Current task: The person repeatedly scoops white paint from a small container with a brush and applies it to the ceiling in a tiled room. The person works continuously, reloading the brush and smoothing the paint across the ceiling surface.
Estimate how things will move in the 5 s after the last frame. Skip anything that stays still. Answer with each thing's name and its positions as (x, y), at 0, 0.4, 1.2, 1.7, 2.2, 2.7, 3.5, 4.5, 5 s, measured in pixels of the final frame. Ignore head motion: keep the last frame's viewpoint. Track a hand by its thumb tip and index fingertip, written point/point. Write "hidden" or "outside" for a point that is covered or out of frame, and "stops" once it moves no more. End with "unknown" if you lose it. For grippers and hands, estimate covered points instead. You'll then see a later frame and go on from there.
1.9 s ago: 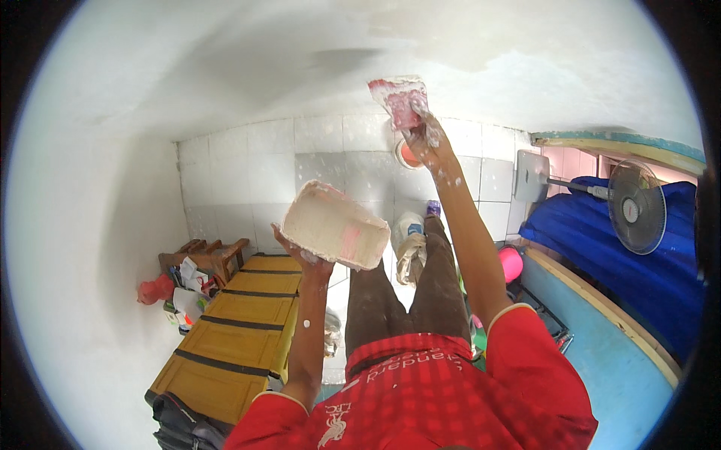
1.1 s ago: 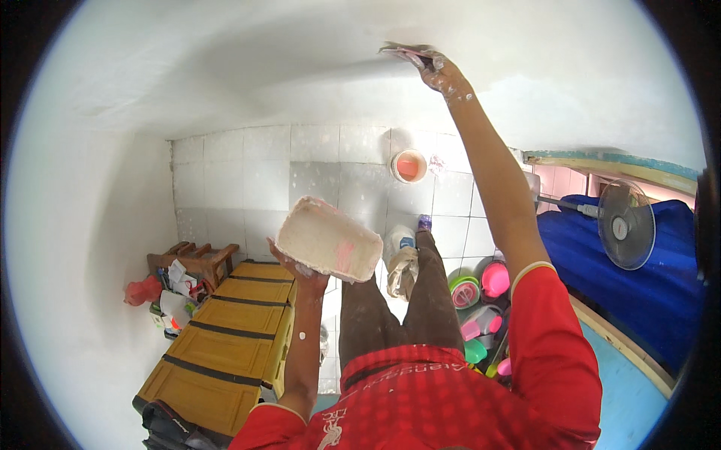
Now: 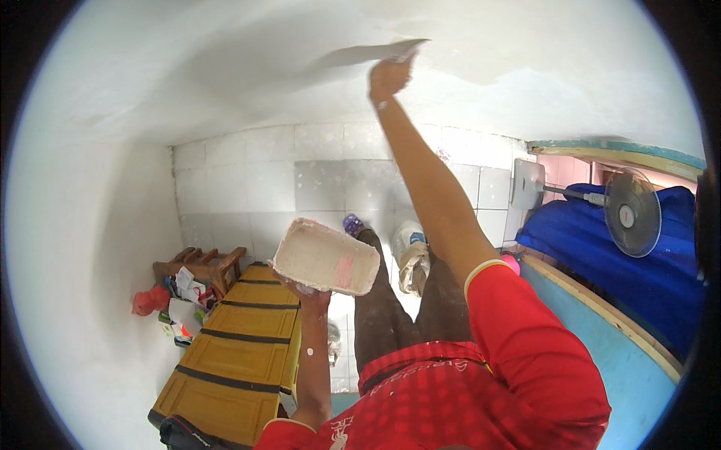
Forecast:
red plastic putty scraper: (404, 55) (354, 83) (439, 25) (410, 49) (449, 95) (479, 51) (438, 313) (485, 365) (478, 381)
right hand: (391, 59)/(416, 51) (361, 85)/(352, 78) (445, 34)/(439, 23) (416, 45)/(407, 40) (459, 91)/(449, 73) (509, 73)/(487, 47) (440, 325)/(430, 295) (495, 368)/(488, 354) (487, 381)/(482, 371)

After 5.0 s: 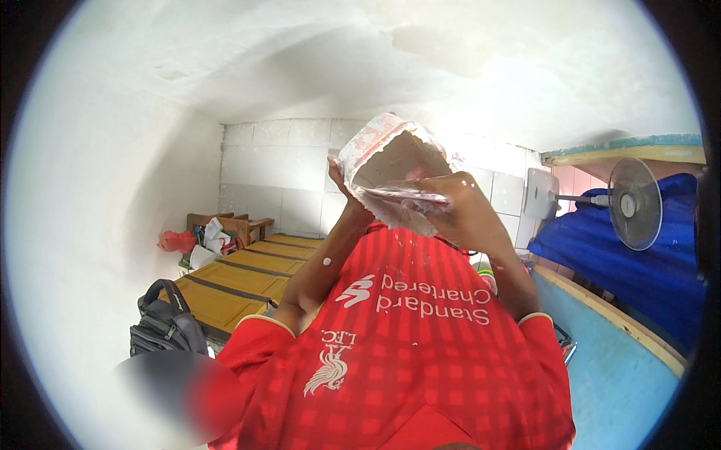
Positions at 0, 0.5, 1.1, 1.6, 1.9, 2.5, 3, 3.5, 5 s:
rectangular plastic container coated in white paint: (394, 162) (378, 151) (352, 174) (353, 194) (350, 190) (350, 190) hidden hidden hidden
red plastic putty scraper: (406, 197) (431, 180) (405, 113) (395, 63) (402, 44) (453, 31) (418, 34) (394, 58) (409, 54)
left hand: (325, 154)/(383, 135) (318, 149)/(368, 128) (302, 172)/(329, 152) (306, 196)/(327, 180) stops
right hand: (416, 204)/(405, 180) (440, 189)/(432, 165) (425, 105)/(413, 99) (405, 64)/(401, 63) (404, 45)/(402, 42) (442, 39)/(446, 32) (403, 38)/(423, 36) (391, 57)/(393, 54) (415, 52)/(407, 49)

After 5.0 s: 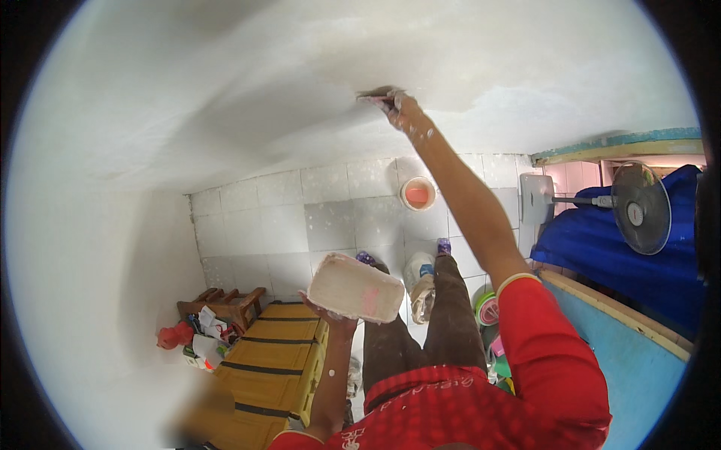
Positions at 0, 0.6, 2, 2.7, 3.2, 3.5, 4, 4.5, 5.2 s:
rectangular plastic container coated in white paint: hidden (355, 296) (373, 340) (382, 342) (382, 332) (381, 329) (369, 317) hidden hidden
red plastic putty scraper: (377, 99) (439, 125) (387, 395) (407, 385) (404, 377) (411, 364) (447, 338) (425, 209) (395, 117)
right hand: (385, 94)/(374, 91) (418, 125)/(426, 119) (404, 399)/(382, 393) (423, 386)/(411, 369) (415, 386)/(399, 370) (426, 381)/(421, 355) (461, 345)/(451, 313) (449, 211)/(436, 197) (396, 118)/(395, 114)

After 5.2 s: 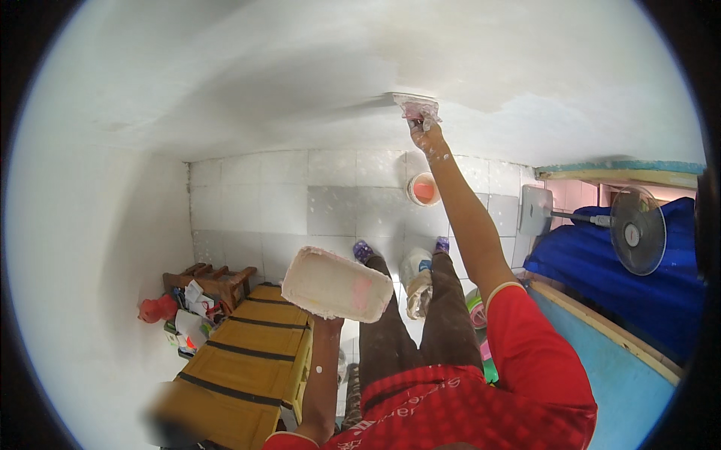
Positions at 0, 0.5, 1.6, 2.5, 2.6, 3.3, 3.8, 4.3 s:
rectangular plastic container coated in white paint: hidden hidden hidden (338, 292) (337, 291) (339, 294) (338, 291) (386, 294)
red plastic putty scraper: (418, 108) (432, 82) (432, 118) (404, 114) (405, 107) (456, 119) (354, 182) (535, 298)
right hand: (419, 109)/(418, 105) (442, 82)/(435, 73) (411, 119)/(421, 109) (405, 115)/(402, 110) (406, 105)/(404, 101) (434, 105)/(436, 103) (367, 194)/(361, 171) (547, 328)/(562, 300)

